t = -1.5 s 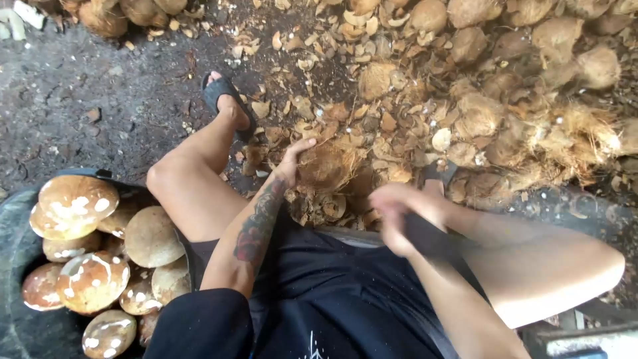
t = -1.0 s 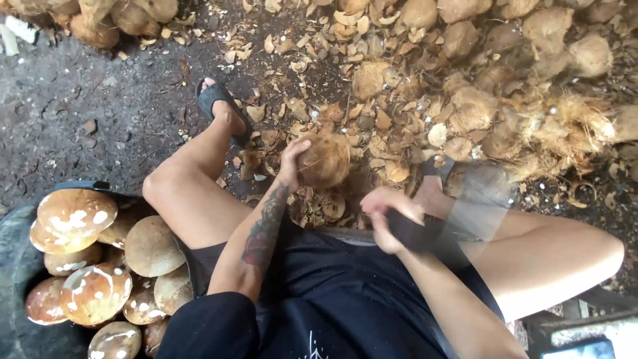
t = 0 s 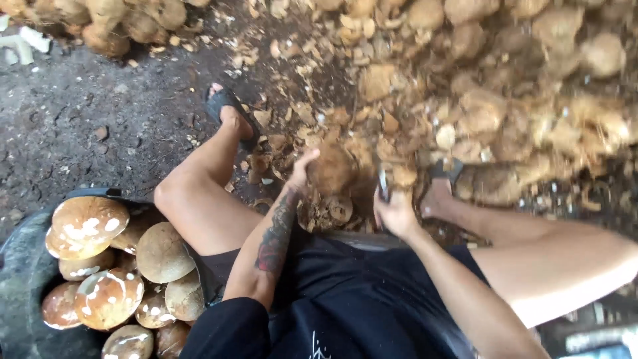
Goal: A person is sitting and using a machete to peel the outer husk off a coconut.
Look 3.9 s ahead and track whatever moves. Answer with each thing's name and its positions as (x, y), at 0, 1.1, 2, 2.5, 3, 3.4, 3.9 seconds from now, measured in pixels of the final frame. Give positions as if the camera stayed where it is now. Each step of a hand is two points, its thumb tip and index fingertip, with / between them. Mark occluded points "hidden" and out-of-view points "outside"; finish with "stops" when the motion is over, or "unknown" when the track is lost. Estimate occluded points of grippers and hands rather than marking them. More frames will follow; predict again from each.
brown coconut: (331, 170) (331, 181) (344, 160) (380, 156) (374, 179) (327, 136) (298, 130)
machete with curved dark blade: (383, 179) (384, 148) stops
fibrous piece of coconut husk: hidden hidden (372, 148) (424, 105) outside (576, 125) (603, 102)
left hand: (324, 151)/(324, 142) (319, 149)/(336, 154) (327, 130)/(350, 118) (367, 147)/(383, 103) (349, 161)/(375, 160) (299, 115)/(331, 117) (274, 111)/(304, 117)
right hand: (375, 195)/(377, 218) (370, 116)/(349, 142) (399, 90)/(397, 136) (476, 52)/(471, 79) (623, 132)/outside (610, 164)/(626, 153) (403, 162)/(402, 127)

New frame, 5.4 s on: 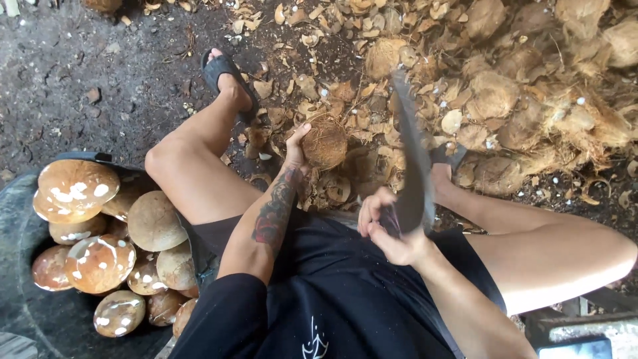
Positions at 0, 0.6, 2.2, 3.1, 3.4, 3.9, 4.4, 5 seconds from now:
machete with curved dark blade: (412, 165) (377, 165) (365, 193) (435, 135) (366, 179) (473, 243) (446, 147) (450, 158)
left hand: (303, 125)/(308, 120) (305, 115)/(319, 109) (292, 115)/(315, 116) (302, 119)/(314, 121) (308, 121)/(317, 117) (305, 121)/(317, 120) (307, 116)/(324, 123) (307, 125)/(314, 123)
right hand: (366, 223)/(370, 222) (358, 217)/(364, 215) (360, 209)/(359, 212) (381, 195)/(383, 206) (359, 209)/(364, 221) (367, 216)/(369, 221) (383, 209)/(381, 218) (378, 201)/(381, 211)

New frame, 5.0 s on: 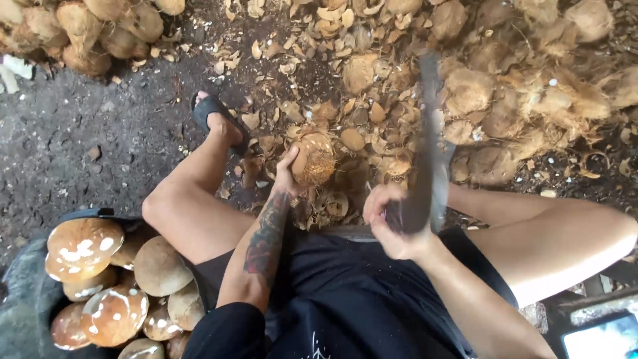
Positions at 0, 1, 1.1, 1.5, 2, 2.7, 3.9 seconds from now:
brown coconut: (313, 160) (307, 155) (308, 162) (308, 160) (307, 159) (313, 145) (322, 154)
machete with curved dark blade: (426, 160) (373, 165) (409, 151) (363, 171) (366, 181) (345, 185) (353, 168)
left hand: (295, 148)/(302, 143) (282, 140)/(309, 140) (284, 142)/(304, 141) (278, 145)/(302, 145) (281, 143)/(302, 140) (278, 134)/(298, 130) (305, 140)/(308, 131)
right hand: (368, 211)/(372, 220) (375, 201)/(381, 218) (376, 203)/(379, 208) (370, 216)/(373, 218) (369, 220)/(373, 230) (356, 235)/(362, 240) (364, 211)/(366, 202)

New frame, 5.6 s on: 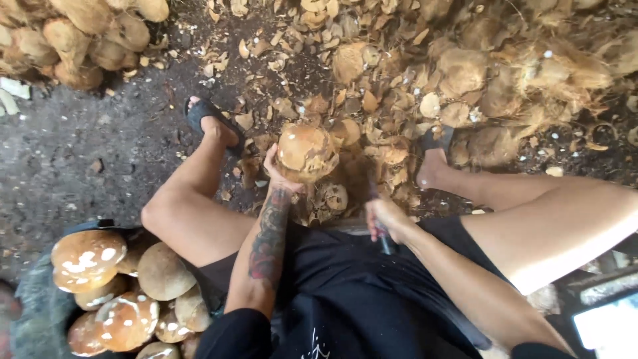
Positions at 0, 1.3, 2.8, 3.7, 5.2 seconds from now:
brown coconut: (307, 152) (316, 154) (308, 149) (310, 148) (321, 155)
machete with curved dark blade: (375, 199) (364, 161) (370, 201) (369, 146) (353, 173)
left hand: (279, 140)/(298, 134) (290, 139)/(312, 137) (273, 141)/(298, 135) (273, 140)/(306, 130) (297, 139)/(316, 136)
right hand: (367, 211)/(373, 223) (372, 200)/(375, 208) (363, 214)/(367, 217) (368, 220)/(367, 223) (364, 210)/(363, 210)

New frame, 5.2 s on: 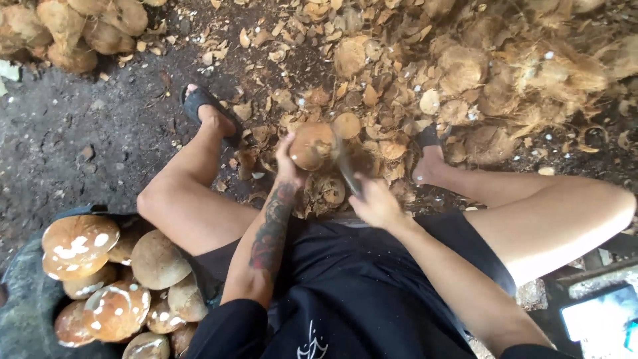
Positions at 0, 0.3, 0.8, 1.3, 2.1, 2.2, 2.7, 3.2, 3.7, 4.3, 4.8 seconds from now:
brown coconut: (313, 147) (287, 136) (309, 139) (308, 144) (312, 151) (307, 143) (291, 126) (293, 130) (302, 139) (306, 149) (298, 146)
machete with curved dark blade: (345, 165) (358, 150) (341, 162) (343, 165) (427, 207) (353, 179) (322, 157) (326, 163) (433, 206) (399, 146) (354, 174)
left hand: (289, 130)/(307, 128) (257, 126)/(280, 119) (282, 127)/(299, 123) (286, 134)/(301, 126) (288, 135)/(306, 132) (285, 132)/(302, 128) (264, 130)/(292, 119) (255, 125)/(293, 110) (288, 139)/(288, 122) (279, 127)/(298, 125) (270, 129)/(294, 126)
right hand: (355, 201)/(354, 202) (354, 190)/(356, 199) (349, 209)/(352, 210) (330, 222)/(339, 226) (360, 203)/(367, 209) (353, 206)/(357, 205) (342, 203)/(342, 194) (346, 208)/(348, 198) (353, 227)/(365, 225) (367, 205)/(373, 216) (355, 214)/(360, 214)

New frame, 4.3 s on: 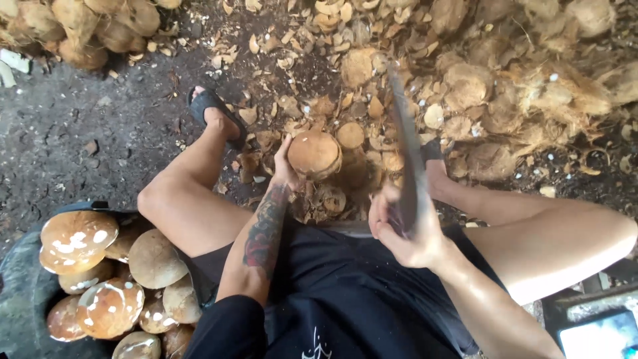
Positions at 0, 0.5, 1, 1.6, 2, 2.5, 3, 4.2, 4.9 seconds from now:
machete with curved dark blade: (410, 160) (362, 183) (359, 183) (363, 181) (358, 182) (361, 177) (369, 192) (361, 196) (373, 184)
left hand: (290, 131)/(308, 131) (280, 133)/(304, 132) (279, 133)/(301, 127) (296, 133)/(312, 133) (294, 129)/(313, 125) (294, 136)/(308, 130) (286, 135)/(312, 130) (297, 140)/(311, 139) (309, 134)/(319, 134)
right hand: (374, 216)/(380, 227) (361, 224)/(366, 224) (360, 209)/(364, 213) (360, 209)/(364, 215) (360, 234)/(368, 254) (367, 216)/(371, 221) (364, 212)/(369, 223) (363, 216)/(367, 219) (376, 207)/(378, 212)

